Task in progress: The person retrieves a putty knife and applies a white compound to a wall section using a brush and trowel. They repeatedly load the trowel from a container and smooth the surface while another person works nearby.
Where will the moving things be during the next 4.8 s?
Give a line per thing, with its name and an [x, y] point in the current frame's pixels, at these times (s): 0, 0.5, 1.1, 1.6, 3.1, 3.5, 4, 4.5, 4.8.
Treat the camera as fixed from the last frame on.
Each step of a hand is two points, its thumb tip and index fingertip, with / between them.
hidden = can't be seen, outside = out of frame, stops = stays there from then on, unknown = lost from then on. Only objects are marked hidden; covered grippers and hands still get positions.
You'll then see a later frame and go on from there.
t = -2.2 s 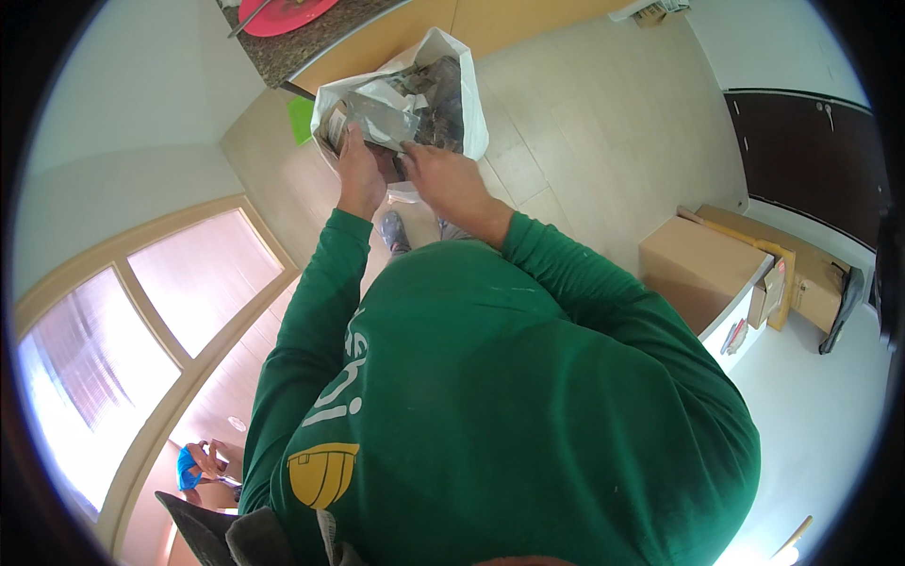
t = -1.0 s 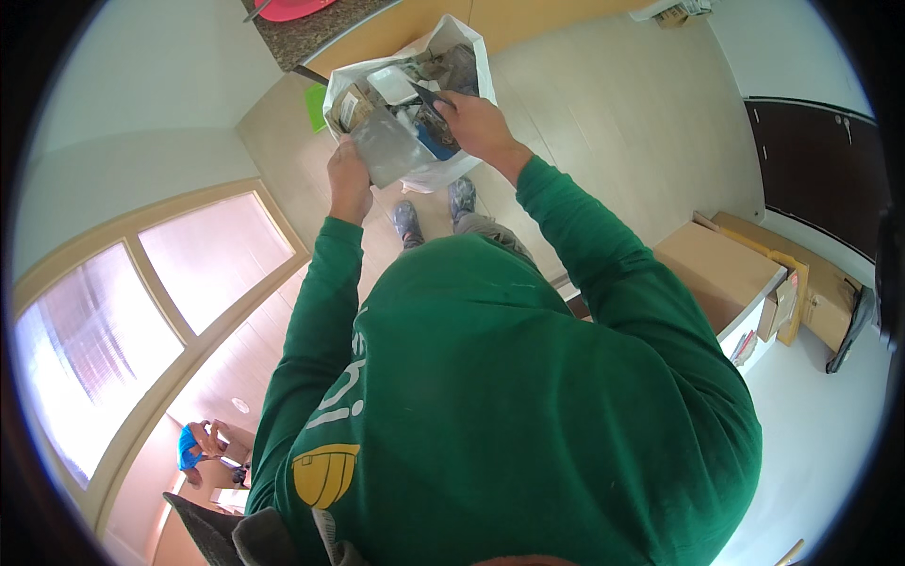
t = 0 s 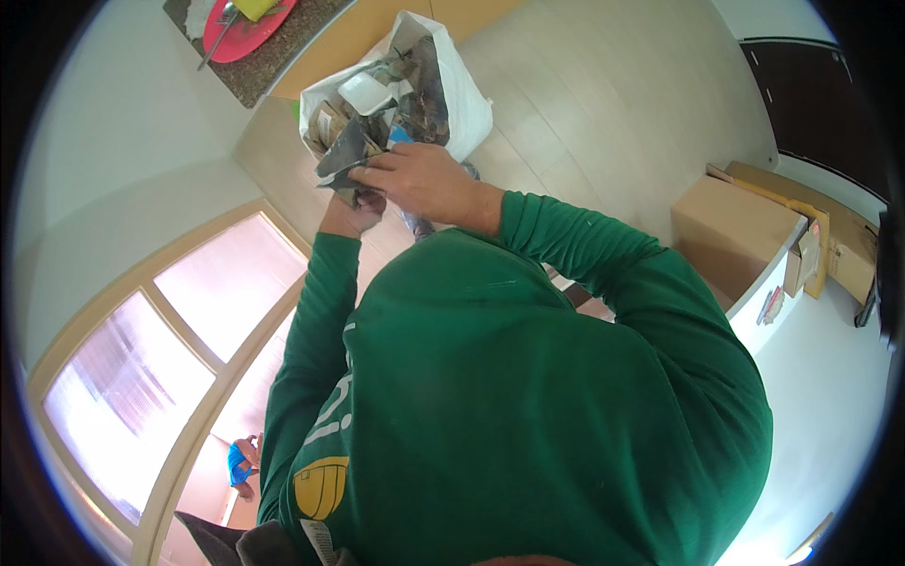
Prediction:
silver metal scraper blade: [345, 150] [352, 150] [343, 143] [356, 173] [323, 145] [342, 152] [359, 143] [359, 125] [317, 142]
dark blue-black scraper blade: [348, 177] [349, 174] [353, 196] [382, 122] [378, 157] [385, 159] [355, 179] [353, 154] [430, 84]
left hand: [363, 166]/[365, 177] [365, 161]/[367, 174] [360, 160]/[374, 156] [363, 164]/[368, 176] [306, 144]/[318, 137] [317, 144]/[327, 142] [356, 168]/[362, 155] [357, 154]/[360, 142] [317, 162]/[318, 155]
right hand: [383, 183]/[361, 167] [384, 176]/[369, 157] [389, 206]/[355, 188] [399, 124]/[390, 105] [398, 179]/[372, 163] [403, 176]/[376, 162] [373, 174]/[366, 164] [377, 160]/[371, 149] [434, 62]/[436, 59]

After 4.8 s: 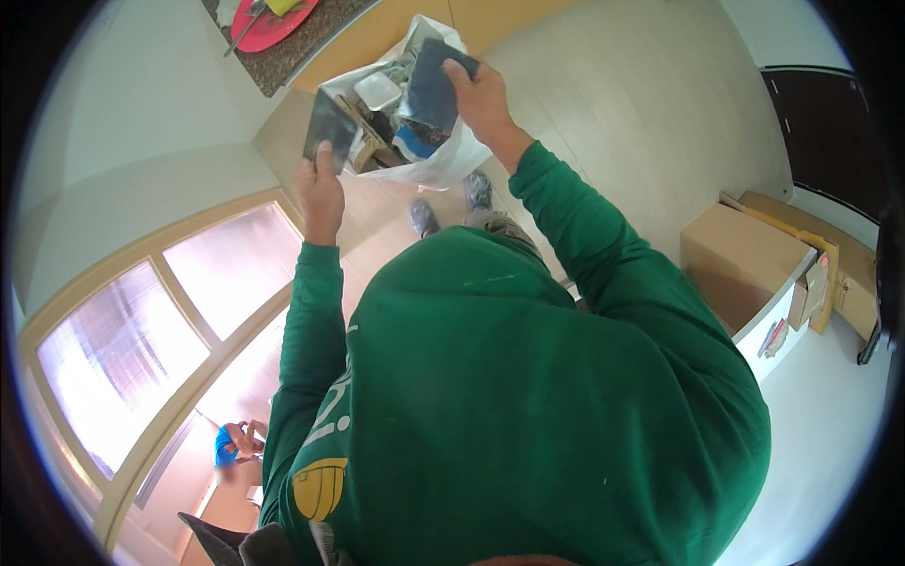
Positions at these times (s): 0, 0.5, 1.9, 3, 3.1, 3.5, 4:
silver metal scraper blade: [330, 132] [399, 132] [394, 121] [415, 93] [416, 91] [363, 114] [376, 157]
dark blue-black scraper blade: [440, 85] [423, 136] [448, 104] [456, 96] [445, 98] [450, 97] [408, 109]
left hand: [327, 150]/[329, 144] [396, 148]/[399, 118] [387, 148]/[387, 115] [422, 136]/[424, 99] [419, 131]/[419, 97] [357, 112]/[354, 117] [379, 167]/[381, 177]
right hand: [444, 64]/[448, 62] [424, 125]/[425, 156] [450, 108]/[443, 105] [437, 112]/[430, 109] [438, 116]/[428, 112] [456, 111]/[452, 109] [422, 130]/[423, 121]

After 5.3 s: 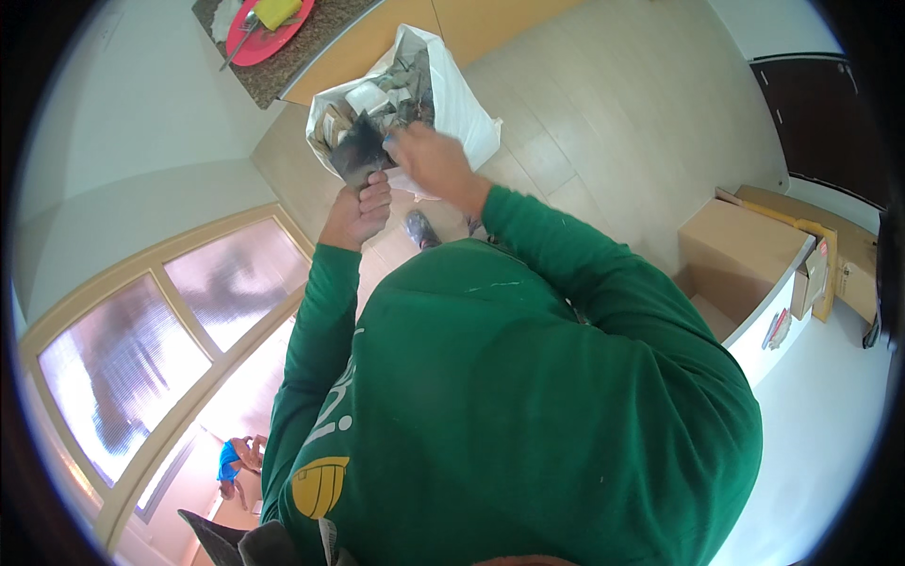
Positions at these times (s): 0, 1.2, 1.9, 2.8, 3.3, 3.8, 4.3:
silver metal scraper blade: [359, 151] [341, 171] [366, 156] [335, 153] [308, 133] stops
dark blue-black scraper blade: [392, 134] [374, 119] [414, 106] [409, 102] [320, 176] [329, 156] [322, 163]
left hand: [371, 169]/[370, 182] [329, 175]/[340, 167] [354, 175]/[359, 167] [322, 169]/[334, 160] [310, 172]/[316, 152] [303, 164]/[310, 144] [315, 168]/[320, 157]
right hand: [391, 150]/[400, 143] [409, 141]/[390, 117] [413, 111]/[413, 107] [415, 100]/[417, 107] [355, 191]/[336, 161] [367, 187]/[350, 158] [355, 185]/[343, 162]

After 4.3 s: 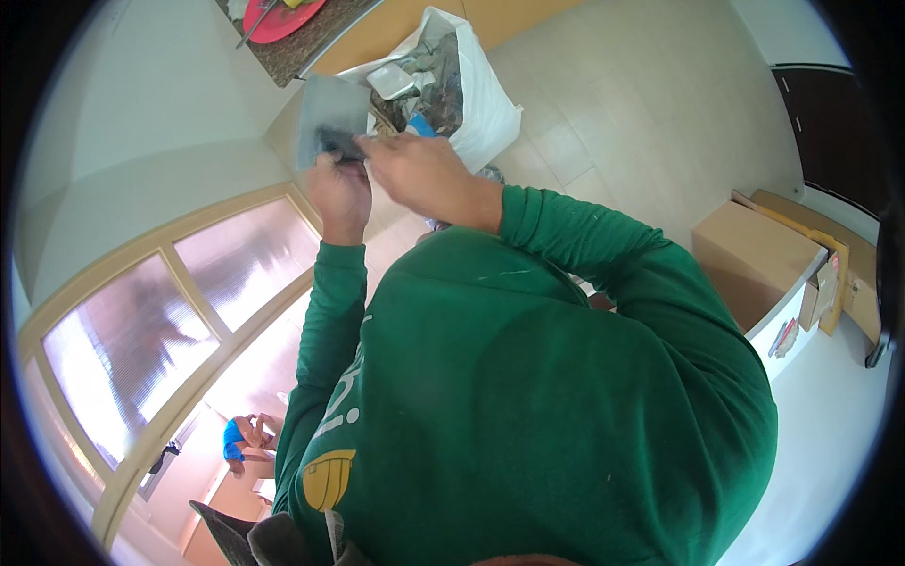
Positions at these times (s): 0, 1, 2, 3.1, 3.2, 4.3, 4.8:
silver metal scraper blade: [331, 116] [374, 113] [351, 139] [370, 148] [373, 137] [387, 210] [404, 171]
dark blue-black scraper blade: [342, 144] [352, 149] [454, 92] [408, 156] [365, 178] [485, 117] [503, 108]
left hand: [334, 149]/[339, 138] [369, 154]/[373, 137] [340, 148]/[337, 136] [380, 149]/[396, 150] [381, 150]/[400, 149] [374, 193]/[376, 205] [386, 159]/[387, 177]
right hand: [375, 167]/[364, 144] [383, 159]/[370, 142] [467, 73]/[458, 93] [414, 155]/[421, 147] [409, 166]/[414, 157] [497, 108]/[496, 122] [514, 116]/[518, 129]

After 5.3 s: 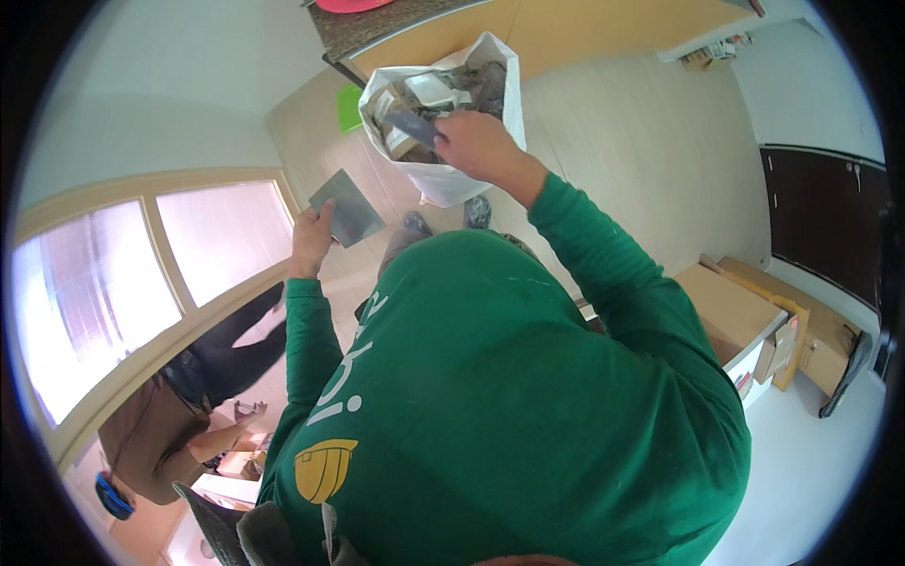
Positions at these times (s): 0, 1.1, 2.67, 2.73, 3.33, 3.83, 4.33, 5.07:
silver metal scraper blade: [346, 208] [345, 283] [421, 447] [422, 445] [341, 462] hidden hidden [489, 365]
dark blue-black scraper blade: [413, 129] [496, 63] [244, 438] [240, 438] [318, 479] [506, 423] [537, 420] [578, 414]
left hand: [332, 199]/[336, 218] [330, 286]/[343, 291] [423, 455]/[418, 451] [430, 458]/[424, 454] [334, 472]/[329, 460] [521, 410]/[513, 405] [588, 366]/[585, 366] [494, 385]/[491, 366]
right hand: [443, 139]/[450, 138] [529, 43]/[528, 56] [243, 400]/[250, 402] [246, 404]/[251, 407] [321, 458]/[318, 455] [248, 386]/[256, 379] [264, 387]/[272, 387] [221, 396]/[230, 397]

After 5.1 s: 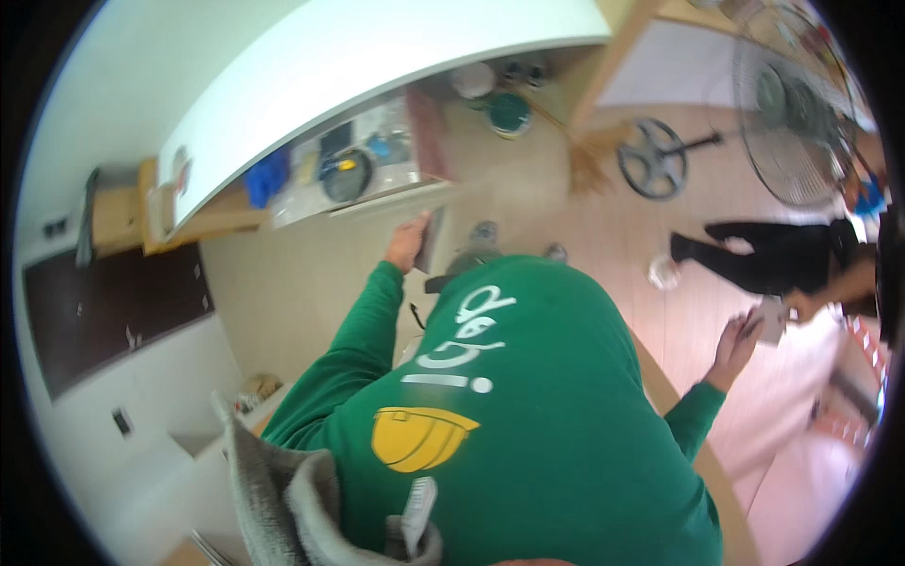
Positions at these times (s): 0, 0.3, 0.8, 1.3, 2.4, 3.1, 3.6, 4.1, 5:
silver metal scraper blade: [428, 241] [470, 269] [420, 249] [382, 202] [386, 141] [354, 395] [407, 484] [418, 477] [438, 479]
silver metal scraper blade: [769, 320] [612, 222] [476, 170] [411, 131] [350, 98] [329, 344] [403, 463] [409, 465] [448, 508]
left hand: [423, 215]/[430, 229] [489, 204]/[500, 226] [464, 192]/[446, 226] [393, 136]/[396, 172] [350, 113]/[378, 120] [361, 396]/[365, 394] [419, 480]/[410, 485] [427, 477]/[421, 480] [442, 477]/[437, 470]
right hand: [758, 323]/[754, 306] [622, 241]/[601, 242] [492, 129]/[497, 151] [430, 101]/[430, 107] [376, 80]/[377, 104] [338, 343]/[342, 340] [412, 463]/[410, 466] [413, 463]/[418, 464] [435, 495]/[434, 505]

